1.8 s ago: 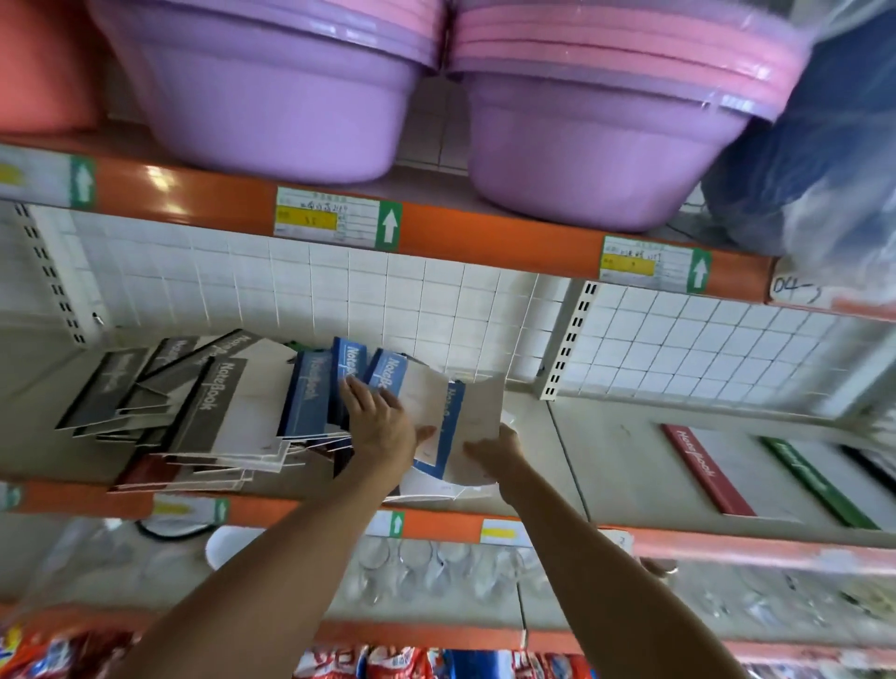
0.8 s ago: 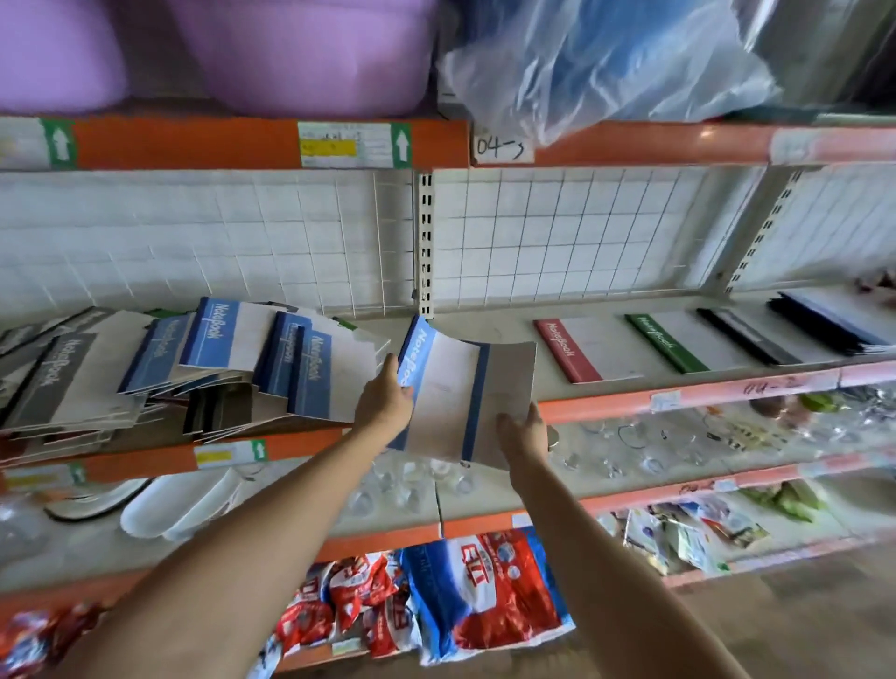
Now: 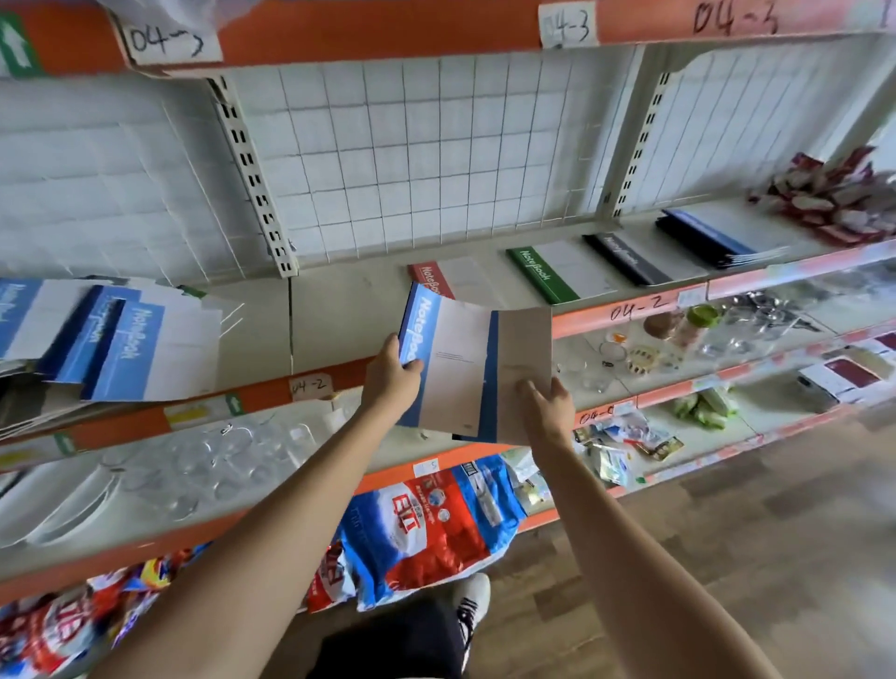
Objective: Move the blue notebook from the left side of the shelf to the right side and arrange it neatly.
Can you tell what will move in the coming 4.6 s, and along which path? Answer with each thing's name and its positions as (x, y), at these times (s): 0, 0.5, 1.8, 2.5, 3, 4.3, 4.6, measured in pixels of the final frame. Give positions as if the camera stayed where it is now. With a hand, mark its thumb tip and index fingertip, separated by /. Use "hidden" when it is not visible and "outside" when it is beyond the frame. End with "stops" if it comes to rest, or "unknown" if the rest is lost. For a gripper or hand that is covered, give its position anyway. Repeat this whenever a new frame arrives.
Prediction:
blue and white notebook: (515, 372) (624, 334) (736, 220) (721, 230) hidden hidden hidden
blue and white notebook: (445, 364) (554, 323) (663, 232) (681, 219) (717, 234) stops
left hand: (415, 358)/(405, 350) (530, 313)/(521, 312) (663, 219)/(644, 218) (682, 211)/(664, 206) (720, 218)/(697, 212) (538, 294)/(507, 271) (459, 336)/(427, 314)
right hand: (525, 386)/(523, 386) (633, 340)/(636, 339) (750, 221)/(746, 219) (736, 229)/(743, 216) (755, 217)/(752, 213) (563, 294)/(549, 257) (489, 331)/(475, 287)

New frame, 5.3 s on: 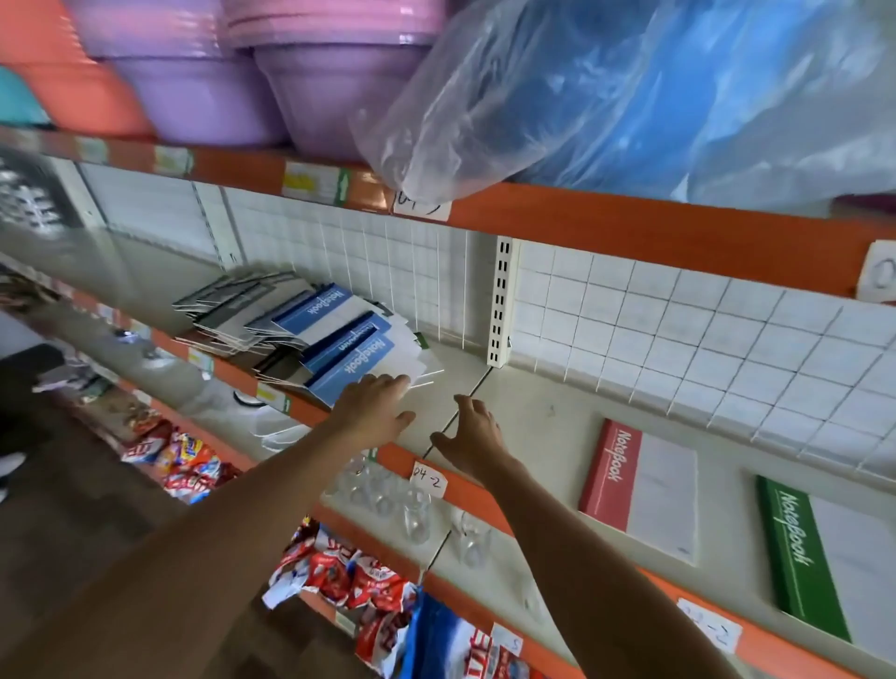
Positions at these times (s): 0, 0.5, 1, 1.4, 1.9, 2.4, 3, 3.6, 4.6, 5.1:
blue and white notebook: (367, 364) (367, 364) (383, 381) (395, 388) (390, 384) (403, 384) (477, 429) (656, 587) outside outside
blue and white notebook: (350, 340) (350, 340) (352, 335) (362, 348) (368, 351) (365, 353) (435, 382) (600, 493) outside outside
left hand: (414, 408)/(403, 379) (357, 369)/(354, 345) (341, 367)/(342, 349) (337, 364)/(330, 341) (333, 376)/(342, 347) (342, 372)/(351, 335) (401, 384)/(420, 373) (572, 506)/(573, 500) outside outside
right hand: (432, 433)/(458, 395) (364, 399)/(387, 371) (355, 398)/(401, 386) (367, 407)/(411, 412) (370, 401)/(411, 404) (399, 390)/(415, 397) (482, 461)/(496, 443) (673, 630)/(678, 631) outside outside

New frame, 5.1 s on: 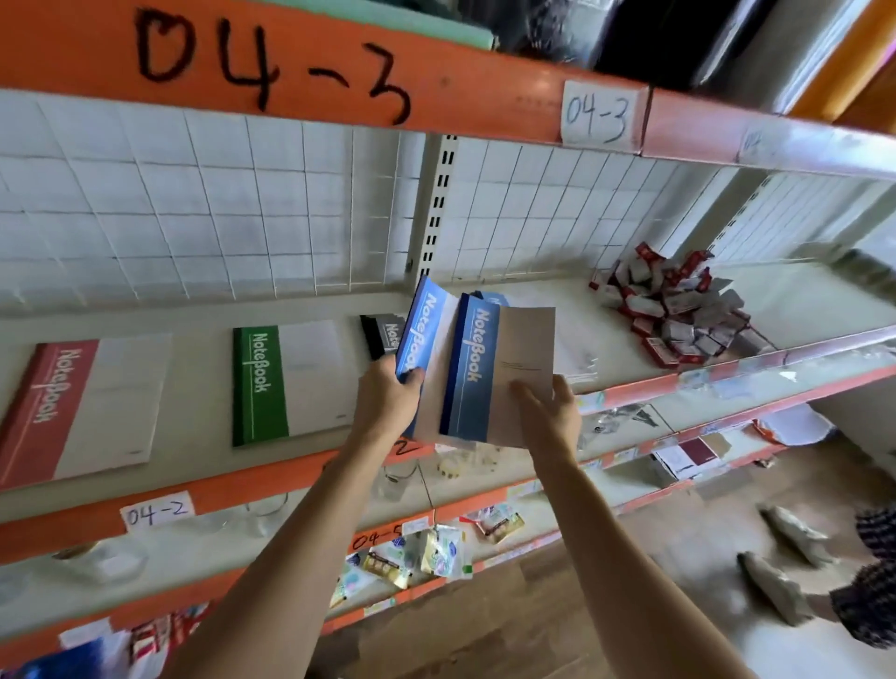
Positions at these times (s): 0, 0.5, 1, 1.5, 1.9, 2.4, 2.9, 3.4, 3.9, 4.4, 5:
blue and white notebook: (500, 371) (546, 323) (537, 330) hidden hidden hidden hidden hidden hidden hidden hidden
blue and white notebook: (431, 350) (450, 331) (460, 313) (515, 330) (517, 335) (528, 325) stops
left hand: (416, 367)/(409, 368) (440, 334)/(434, 337) (470, 321)/(458, 323) (520, 331)/(497, 311) (534, 335)/(500, 313) (436, 371)/(418, 328) (94, 510)/(38, 479) outside outside outside outside
right hand: (517, 384)/(528, 385) (564, 328)/(572, 323) (554, 333)/(571, 319) (575, 324)/(568, 314) (549, 332)/(544, 311) (451, 371)/(447, 329) (159, 498)/(159, 426) outside outside outside outside

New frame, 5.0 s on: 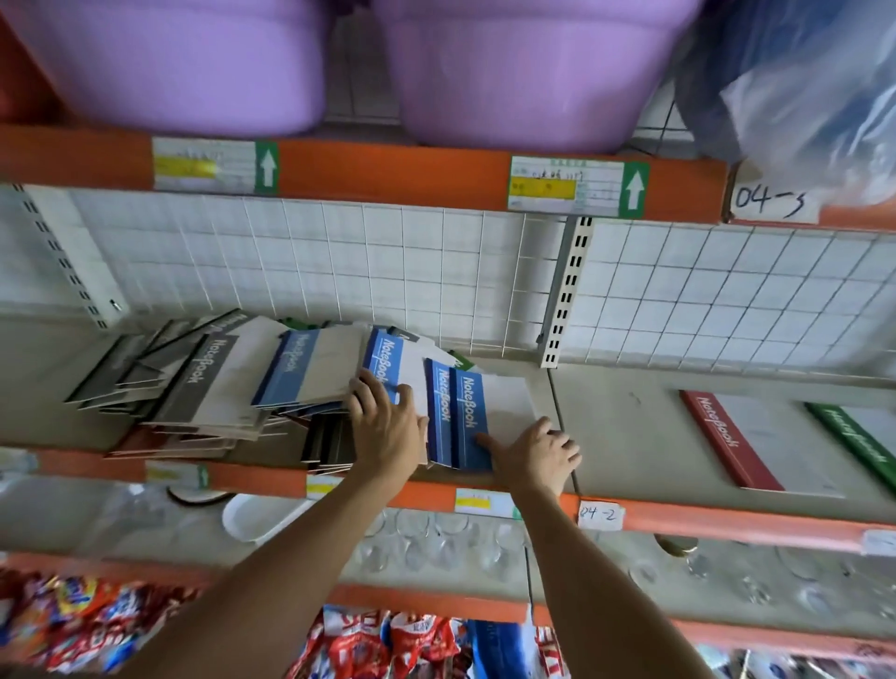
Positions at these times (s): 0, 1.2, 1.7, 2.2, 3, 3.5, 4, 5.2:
blue and white notebook: (493, 417) (491, 410) (513, 417) (592, 395) (883, 488) outside outside outside
blue and white notebook: (396, 371) (427, 366) (441, 366) (506, 380) (772, 448) (890, 442) outside outside
left hand: (419, 424)/(392, 397) (408, 382)/(403, 359) (400, 365)/(402, 344) (474, 383)/(462, 376) (767, 456)/(745, 447) outside/(870, 440) outside outside
right hand: (476, 435)/(541, 436) (520, 427)/(530, 427) (539, 432)/(545, 421) (635, 428)/(635, 414) outside outside outside outside

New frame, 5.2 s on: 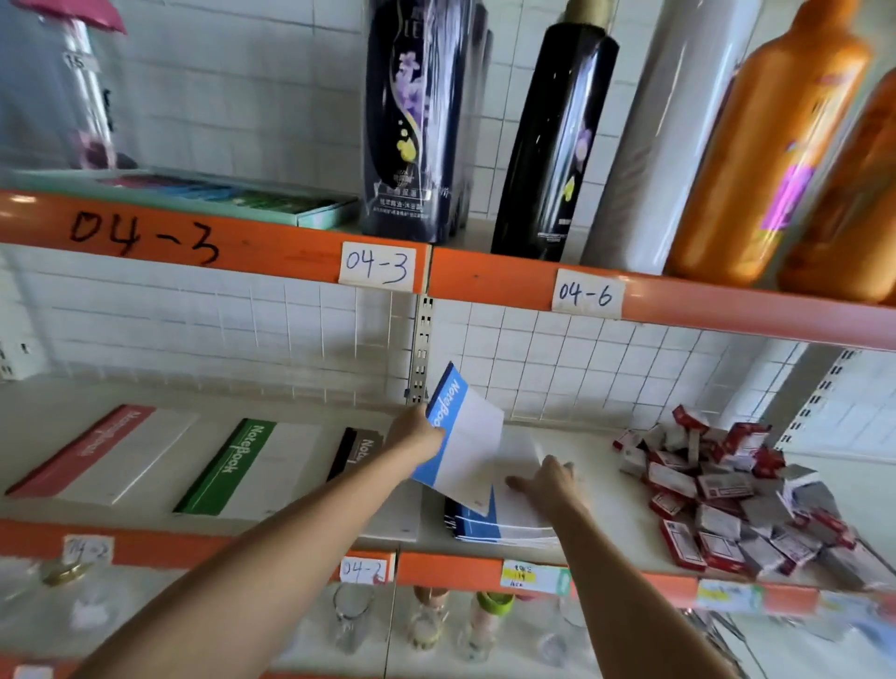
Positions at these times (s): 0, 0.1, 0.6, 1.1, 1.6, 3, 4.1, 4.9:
blue and white notebook: (461, 438) (475, 450) (497, 475) (518, 474) stops
left hand: (439, 428)/(434, 417) (459, 439)/(451, 429) (481, 462)/(449, 464) (358, 447)/(342, 422) (53, 481)/(49, 437) outside outside outside
right hand: (510, 475)/(543, 471) (521, 462)/(550, 466) (513, 462)/(528, 452) (381, 450)/(405, 422) (90, 477)/(148, 439) outside outside outside

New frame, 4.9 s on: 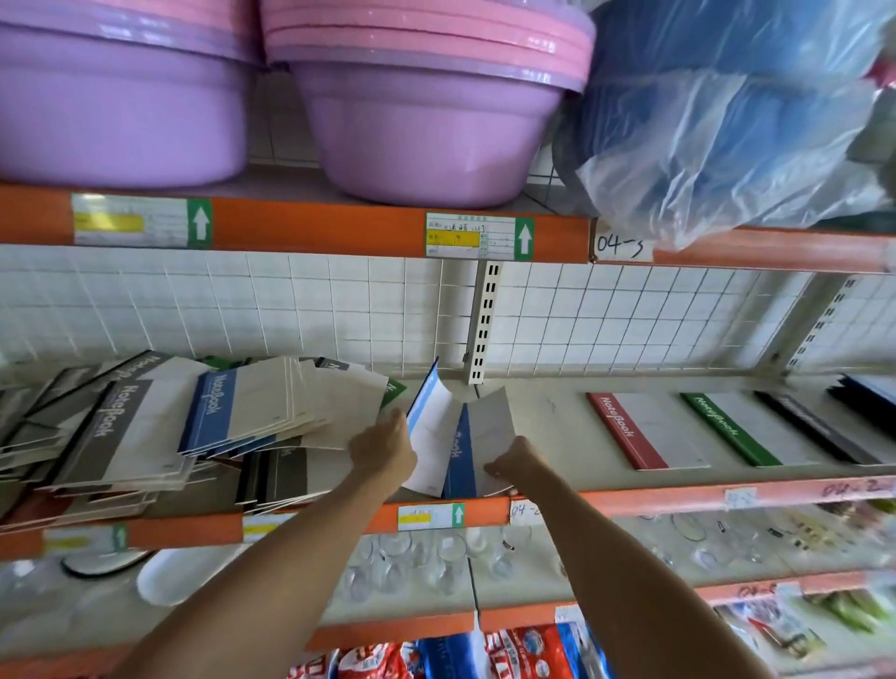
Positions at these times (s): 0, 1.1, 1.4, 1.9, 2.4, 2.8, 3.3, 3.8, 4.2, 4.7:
blue and white notebook: (480, 445) (704, 451) (735, 449) (801, 428) (865, 403) outside (881, 420) hidden hidden hidden
blue and white notebook: (430, 431) (663, 424) (704, 429) (760, 403) (840, 395) (882, 385) outside outside outside outside
left hand: (397, 447)/(394, 421) (639, 424)/(627, 416) (686, 425)/(667, 424) (745, 400)/(729, 400) (826, 389)/(806, 389) (870, 384)/(846, 382) outside/(887, 371) outside outside/(871, 381) (751, 428)/(713, 405)
right hand: (484, 474)/(499, 463) (781, 482)/(771, 470) (819, 477)/(810, 468) (880, 445)/(870, 433) outside outside outside outside outside (772, 439)/(755, 406)

